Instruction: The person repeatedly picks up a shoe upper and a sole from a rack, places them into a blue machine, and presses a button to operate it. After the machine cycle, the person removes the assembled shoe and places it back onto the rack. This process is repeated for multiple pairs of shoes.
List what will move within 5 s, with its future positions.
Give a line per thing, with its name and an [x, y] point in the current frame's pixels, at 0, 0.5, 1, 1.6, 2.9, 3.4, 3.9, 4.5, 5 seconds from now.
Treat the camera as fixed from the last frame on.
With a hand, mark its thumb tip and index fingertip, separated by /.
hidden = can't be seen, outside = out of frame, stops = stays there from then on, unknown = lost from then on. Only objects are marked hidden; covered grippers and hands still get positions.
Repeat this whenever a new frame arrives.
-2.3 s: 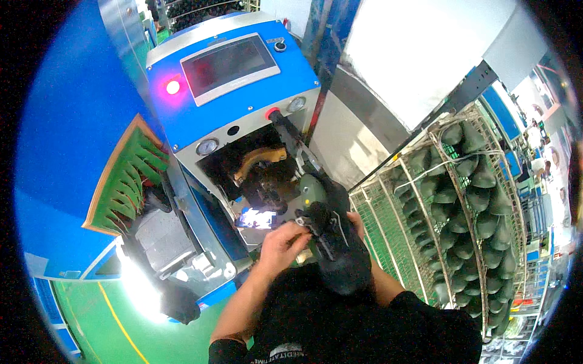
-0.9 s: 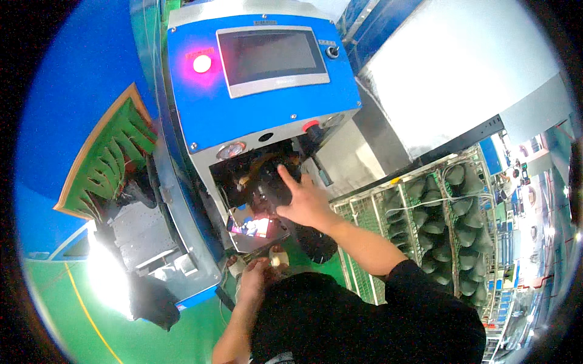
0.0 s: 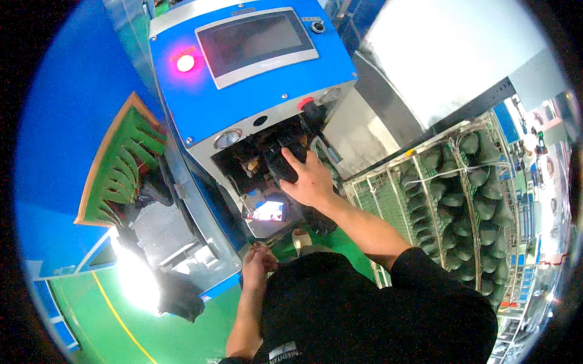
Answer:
black shoe: [299, 182] [329, 206] [325, 267] [299, 268] hidden [287, 275] [173, 277] [227, 345] outside
green shoe last: hidden [302, 187] [302, 187] [342, 217] [494, 295] hidden hidden hidden hidden
black shoe: [179, 296] [179, 296] [179, 296] [179, 296] [179, 296] [179, 296] [157, 295] [227, 363] outside
left hand: [263, 249]/[268, 250] [275, 243]/[279, 242] [302, 245]/[319, 260] [290, 267]/[284, 269] [388, 255]/[367, 242] [275, 280]/[272, 278] [198, 297]/[191, 299] [249, 354]/[241, 359] outside
right hand: [287, 183]/[288, 149] [325, 225]/[344, 194] [345, 279]/[354, 252] [342, 238]/[334, 217] [483, 314]/[481, 310] [451, 254]/[448, 257] [360, 200]/[357, 194] [308, 220]/[299, 204] [293, 255]/[278, 243]

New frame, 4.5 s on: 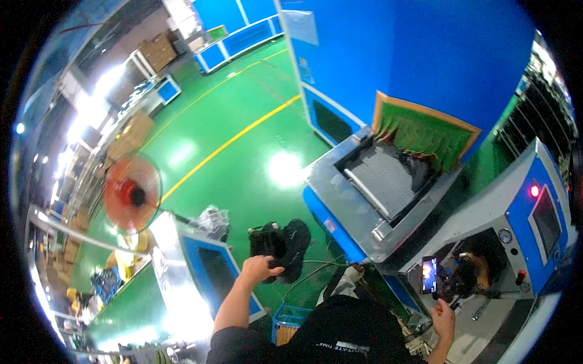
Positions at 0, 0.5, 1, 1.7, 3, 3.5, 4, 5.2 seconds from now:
black shoe: [292, 249] [161, 302] hidden hidden hidden hidden hidden hidden
black shoe: [267, 246] [147, 310] hidden hidden hidden hidden hidden hidden
black shoe: [417, 171] [417, 171] [417, 171] [417, 171] [373, 201] [380, 211] [381, 213] [377, 214]
left hand: [284, 270]/[272, 260] [160, 316]/[162, 321] [327, 261]/[323, 259] [410, 177]/[392, 165] [348, 223]/[351, 200] [356, 237]/[369, 225] [383, 216]/[371, 202] [381, 213]/[366, 201]
right hand: [432, 311]/[441, 300] [405, 307]/[411, 293] [469, 274]/[471, 269] [506, 232]/[519, 222] [506, 225]/[518, 218] stops

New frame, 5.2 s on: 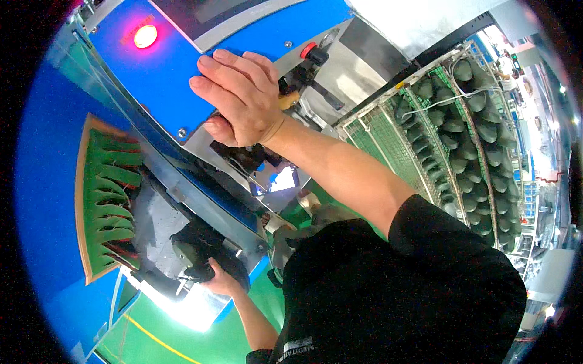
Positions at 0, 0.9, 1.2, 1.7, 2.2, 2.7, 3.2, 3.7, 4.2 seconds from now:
black shoe: [211, 258] [218, 263] [236, 276] [302, 222] [371, 163] [402, 195] [386, 208] [395, 172] [403, 167]
green shoe last: [187, 250] [185, 261] [202, 259] [265, 247] [348, 185] [367, 243] [363, 260] [377, 192] [384, 171]
left hand: [210, 259]/[201, 273] [214, 258]/[208, 261] [226, 288]/[225, 275] [311, 270]/[286, 250] [327, 230]/[315, 208] [245, 297]/[261, 287] [181, 304]/[189, 298] [386, 244]/[369, 228] [375, 231]/[377, 218]
right hand: [209, 119]/[196, 83] [364, 191]/[365, 195] [345, 183]/[342, 184] [363, 234]/[321, 183] [411, 186]/[366, 144] [425, 234]/[398, 168] [414, 246]/[410, 161] [408, 205]/[391, 165] [403, 189]/[383, 161]

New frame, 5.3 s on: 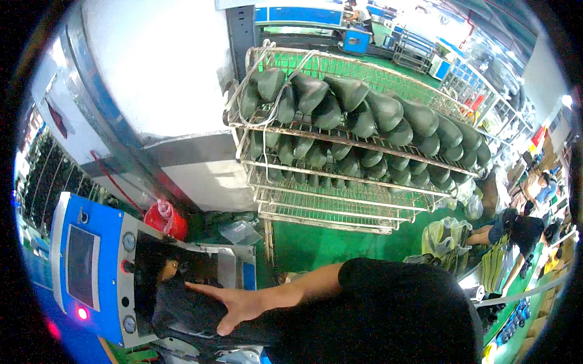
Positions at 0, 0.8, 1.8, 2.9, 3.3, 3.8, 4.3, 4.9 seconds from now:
black shoe: [200, 314] [236, 281] [242, 276] [233, 282] [226, 287] [234, 290] [199, 282] [196, 295]
green shoe last: hidden [161, 306] [163, 297] [166, 291] [158, 315] [167, 314] hidden hidden
left hand: outside [239, 333]/[233, 325] [232, 306]/[217, 301] [227, 315]/[216, 310] [221, 317]/[213, 316] [249, 319]/[244, 311] [242, 334]/[243, 327] [238, 336]/[240, 332]
right hand: [227, 338]/[188, 282] [241, 277]/[227, 252] [236, 247]/[221, 263] [233, 261]/[226, 269] [223, 275]/[211, 255] [226, 264]/[222, 281] [189, 294]/[169, 259] [195, 304]/[166, 283]

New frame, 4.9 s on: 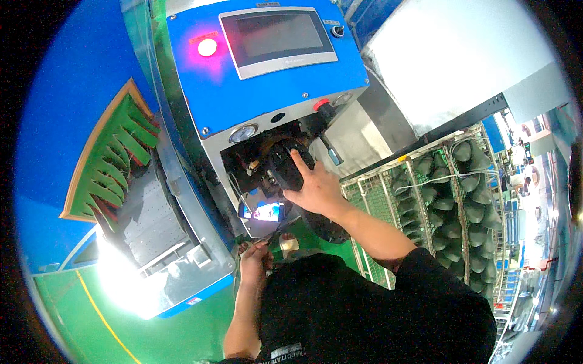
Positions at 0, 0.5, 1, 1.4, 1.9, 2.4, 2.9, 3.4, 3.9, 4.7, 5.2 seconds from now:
black shoe: [305, 189] [294, 172] [315, 199] [324, 233] [323, 276] [282, 264] [279, 262] [279, 265] [299, 272] [291, 291] [287, 300]
green shoe last: hidden hidden [334, 184] [334, 184] [334, 184] [344, 232] [365, 259] [392, 248] [384, 243] hidden hidden
left hand: [264, 246]/[268, 245] [259, 247]/[264, 249] [267, 248]/[271, 249] [284, 236]/[305, 241] [312, 265]/[312, 266] [265, 268]/[264, 263] [259, 261]/[269, 261] [268, 274]/[257, 275] [287, 278]/[286, 286] [272, 298]/[269, 304] [268, 308]/[260, 311]
right hand: [290, 192]/[295, 150] [289, 185]/[293, 148] [312, 220]/[321, 188] [328, 264]/[335, 242] [335, 238]/[336, 212] [349, 234]/[341, 215] [358, 254]/[355, 256] [378, 252]/[388, 255] [370, 246]/[375, 253] [371, 193]/[374, 200] [362, 196]/[358, 196]

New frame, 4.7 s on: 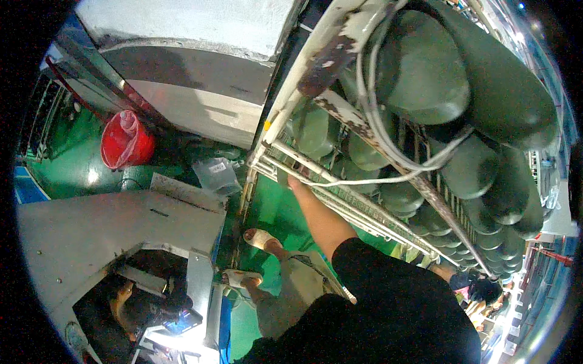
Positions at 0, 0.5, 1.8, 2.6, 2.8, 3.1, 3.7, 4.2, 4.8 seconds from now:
right hand: [288, 155]/[300, 154] [279, 169]/[276, 168] [227, 337]/[219, 321] [252, 313]/[239, 296] [247, 304]/[239, 296] [250, 305]/[239, 293] [232, 317]/[221, 305] [234, 318]/[224, 307] [212, 343]/[203, 334]

